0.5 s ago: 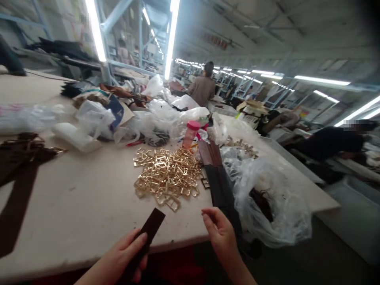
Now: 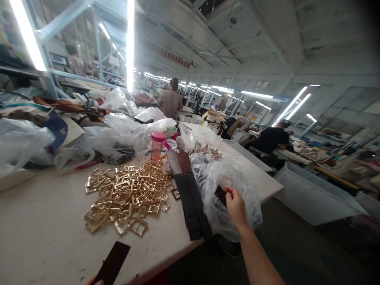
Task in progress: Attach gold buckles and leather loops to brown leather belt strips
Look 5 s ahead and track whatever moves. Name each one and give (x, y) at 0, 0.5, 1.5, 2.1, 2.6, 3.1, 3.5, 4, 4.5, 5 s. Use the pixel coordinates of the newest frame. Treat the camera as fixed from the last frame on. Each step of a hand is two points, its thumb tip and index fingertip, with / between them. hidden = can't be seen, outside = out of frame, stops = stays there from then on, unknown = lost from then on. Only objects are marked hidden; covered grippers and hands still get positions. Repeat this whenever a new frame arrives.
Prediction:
gold buckle: hidden hidden (150, 215) (127, 245) (106, 257) (105, 261) (97, 281) outside outside outside
right hand: (227, 192)/(225, 188) (161, 210)/(160, 210) (155, 215)/(152, 211) (130, 240)/(133, 232) (106, 254)/(107, 258) (105, 259)/(109, 247) (95, 281)/(98, 267) outside/(96, 278) outside outside

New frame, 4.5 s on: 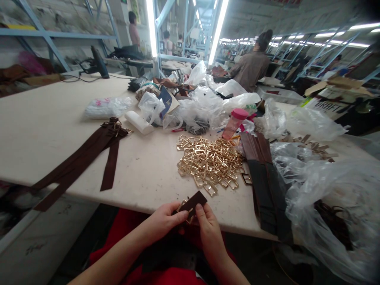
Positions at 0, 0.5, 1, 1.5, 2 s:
brown leather belt strip: (186, 209) (186, 212) (187, 218) (187, 221) (186, 224)
gold buckle: (186, 211) (185, 216) (186, 220) (184, 223) (184, 227)
left hand: (191, 213)/(190, 220) (190, 215)/(188, 225) (193, 219)/(189, 231) (192, 224)/(190, 234) (191, 224)/(188, 237)
right hand: (197, 205)/(191, 204) (192, 211)/(190, 205) (192, 221)/(191, 212) (193, 225)/(191, 220) (192, 227)/(192, 230)

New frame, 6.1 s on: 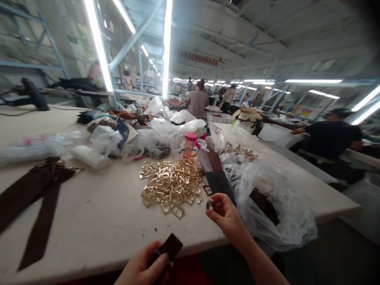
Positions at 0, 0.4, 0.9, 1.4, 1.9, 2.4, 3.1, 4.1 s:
brown leather belt strip: (164, 253) (148, 237) (150, 244) (152, 253) (147, 269) (144, 272) (146, 273) outside
gold buckle: hidden hidden hidden hidden (157, 281) (167, 252) (169, 252) (176, 244)
small brown leather loop: (211, 206) (163, 226) (158, 234) (155, 248) (159, 264) (158, 267) (156, 267) (160, 265)
left hand: (173, 253)/(170, 263) (151, 237)/(156, 239) (155, 244)/(157, 250) (151, 251)/(157, 234) (152, 264)/(154, 239) (153, 273)/(158, 269) (154, 278)/(156, 270) (154, 258)/(161, 262)
right hand: (207, 210)/(212, 202) (166, 225)/(164, 228) (157, 237)/(156, 232) (173, 229)/(160, 242) (155, 264)/(149, 267) (157, 259)/(165, 260) (159, 263)/(169, 256) (161, 251)/(160, 250)

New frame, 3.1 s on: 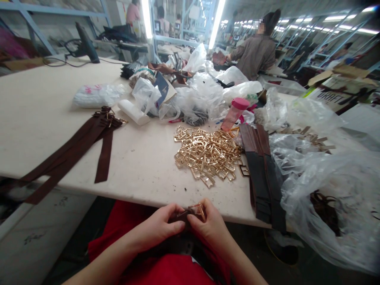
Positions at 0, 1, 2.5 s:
brown leather belt strip: (178, 219) (176, 233) (175, 237)
gold buckle: (199, 211) (209, 209) (206, 211)
left hand: (186, 227)/(186, 220) (187, 213)/(192, 216) (193, 218)/(192, 224)
right hand: (190, 217)/(199, 215) (194, 209)/(192, 207) (192, 211)/(193, 210)

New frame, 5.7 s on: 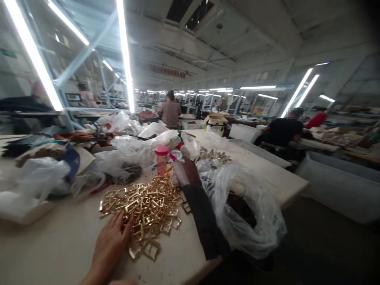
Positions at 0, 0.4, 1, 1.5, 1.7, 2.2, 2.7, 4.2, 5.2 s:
brown leather belt strip: hidden hidden hidden hidden hidden hidden hidden (119, 265) (73, 283)
stack of brown and black belt strips: (200, 207) (200, 207) (200, 207) (200, 207) (200, 211) (204, 215) (202, 212) (201, 210) (200, 208)
left hand: (131, 221)/(124, 212) (129, 223)/(126, 214) (128, 227)/(124, 217) (125, 227)/(122, 219) (123, 228)/(122, 219) (122, 229)/(122, 220) (120, 233)/(123, 224) (136, 230)/(140, 216) (84, 245)/(84, 237)

